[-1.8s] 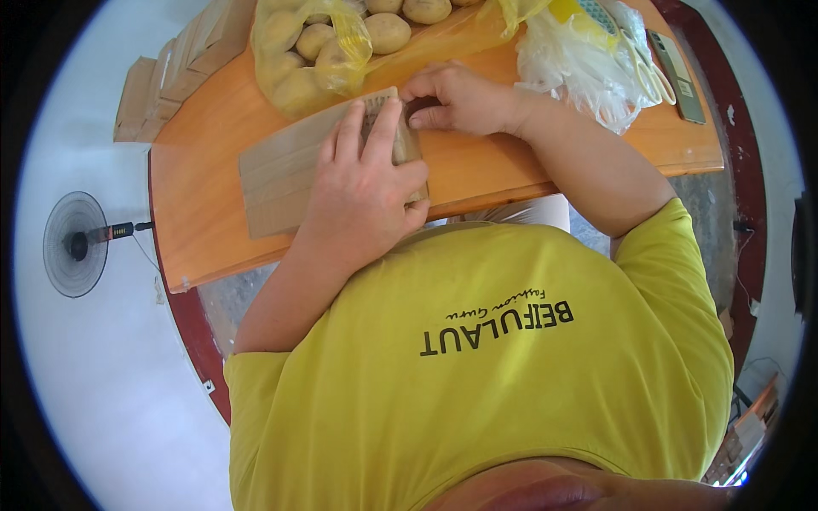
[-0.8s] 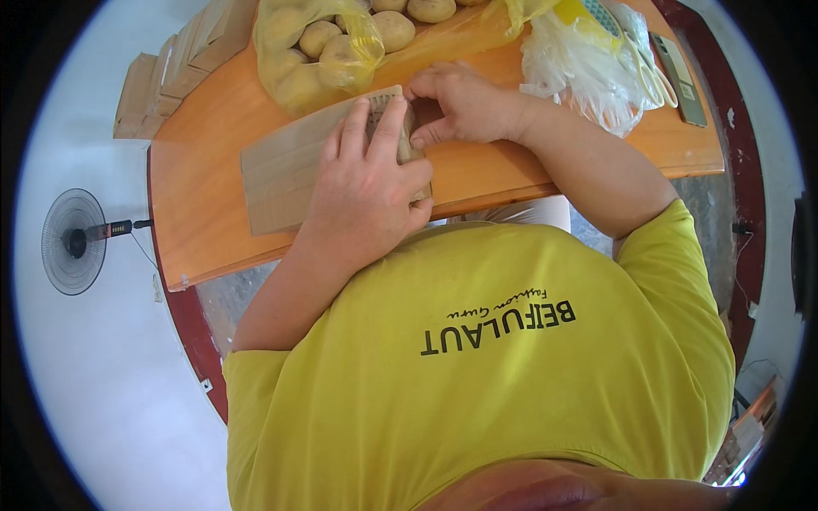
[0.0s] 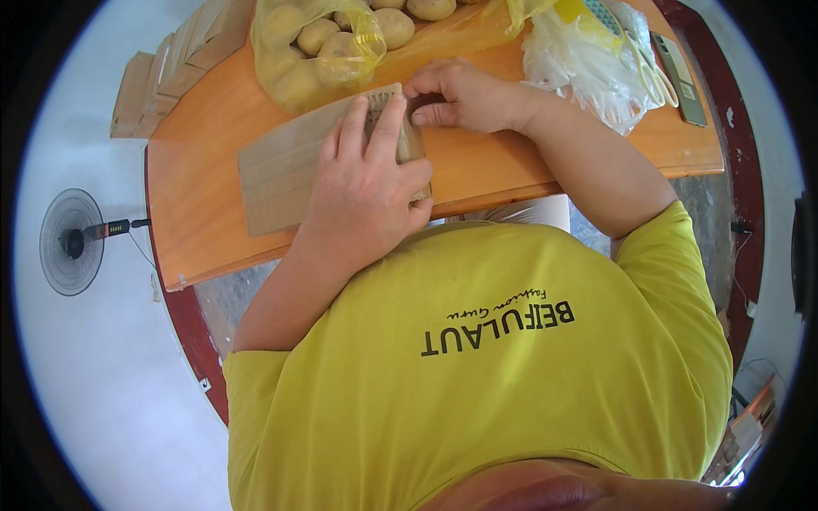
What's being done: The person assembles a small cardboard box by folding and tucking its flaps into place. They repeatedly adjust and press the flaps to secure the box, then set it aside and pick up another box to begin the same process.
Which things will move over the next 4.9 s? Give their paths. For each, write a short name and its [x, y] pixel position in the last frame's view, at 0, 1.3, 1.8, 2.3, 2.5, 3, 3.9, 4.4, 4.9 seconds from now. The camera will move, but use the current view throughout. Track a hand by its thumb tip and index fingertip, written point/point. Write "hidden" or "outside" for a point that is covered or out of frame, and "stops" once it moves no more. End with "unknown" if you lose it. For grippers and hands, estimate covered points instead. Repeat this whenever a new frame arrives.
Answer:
left hand: [416, 194]/[408, 178] [388, 202]/[393, 110] [390, 201]/[394, 110] [389, 209]/[391, 113] [348, 224]/[334, 121] [344, 214]/[301, 134] [265, 201]/[241, 149] [295, 211]/[253, 161] [292, 209]/[257, 160]
right hand: [415, 127]/[407, 104] [420, 158]/[405, 96] [427, 162]/[405, 95] [422, 162]/[408, 95] [423, 156]/[400, 86] [429, 166]/[383, 103] [412, 203]/[422, 106] [420, 170]/[410, 94] [423, 178]/[417, 99]

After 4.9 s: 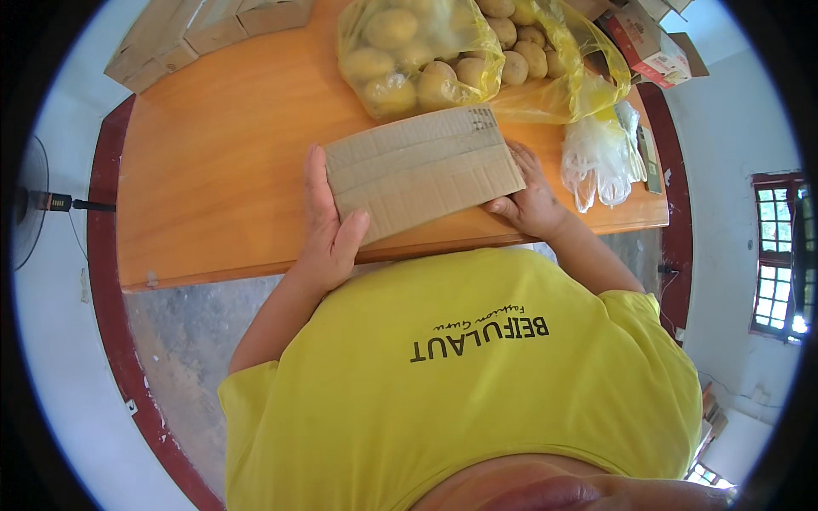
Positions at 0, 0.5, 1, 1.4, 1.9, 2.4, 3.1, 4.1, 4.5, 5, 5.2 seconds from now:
small closed brown cardboard box: [419, 170] [425, 166] [434, 169] [445, 166] [449, 165] [459, 165] [443, 169] [330, 226] [172, 134] [179, 11] outside
left hand: [359, 216]/[320, 152] [351, 220]/[314, 153] [351, 217]/[315, 151] [349, 219]/[311, 147] [373, 235]/[351, 151] [389, 239]/[366, 146] [364, 243]/[372, 143] [264, 297]/[243, 213] [133, 203]/[123, 152] [165, 25]/[144, 31] [180, 17]/[153, 13]
right hand: [482, 212]/[488, 145] [479, 214]/[490, 141] [476, 210]/[489, 143] [483, 214]/[495, 140] [479, 213]/[491, 139] [516, 181]/[507, 128] [481, 205]/[489, 149] [385, 215]/[370, 156] [408, 206]/[384, 157] [507, 202]/[501, 165] [508, 204]/[501, 169]

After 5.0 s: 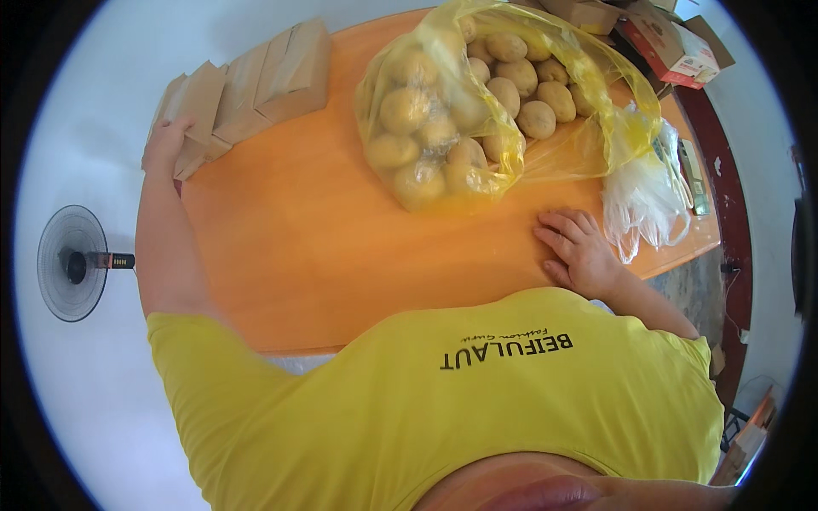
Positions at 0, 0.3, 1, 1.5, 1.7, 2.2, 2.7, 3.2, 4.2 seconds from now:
small closed brown cardboard box: [196, 109] [200, 92] [200, 93] [190, 105] stops
left hand: [187, 119]/[169, 122] [200, 109]/[171, 105] [198, 117]/[175, 111] [222, 122]/[192, 108] [330, 175]/[307, 135] [394, 280]/[384, 235] [368, 281]/[354, 243] [371, 277]/[361, 240] [382, 303]/[372, 264]
right hand: [550, 264]/[541, 230] [551, 266]/[541, 233] [552, 264]/[543, 232] [547, 265]/[539, 233] [547, 264]/[538, 232] [594, 12]/outside outside outside outside

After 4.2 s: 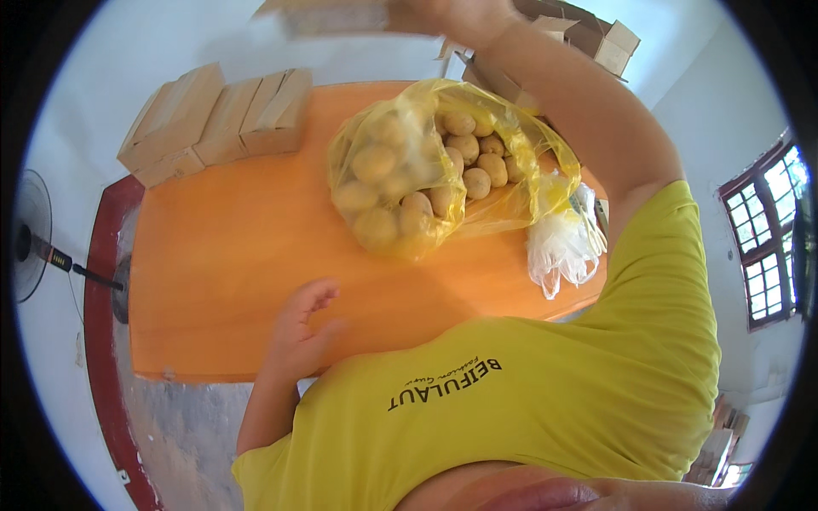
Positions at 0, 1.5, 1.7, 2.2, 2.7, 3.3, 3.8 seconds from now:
open brown cardboard box: [358, 13] [376, 299] [376, 298] [378, 297] [378, 299] [369, 293] [391, 296]
strip of packing tape: hidden [257, 310] [212, 326] hidden hidden hidden hidden
left hand: [332, 333]/[323, 297] [245, 319]/[239, 273] [176, 331]/[179, 316] [140, 318]/[131, 312] [320, 383]/[330, 378] [343, 378]/[337, 351] [244, 303]/[240, 300]
right hand: [383, 17]/outside [439, 315]/[415, 303] [439, 314]/[415, 303] [439, 320]/[414, 306] [439, 323]/[414, 309] [439, 323]/[416, 309] [452, 318]/[431, 304]

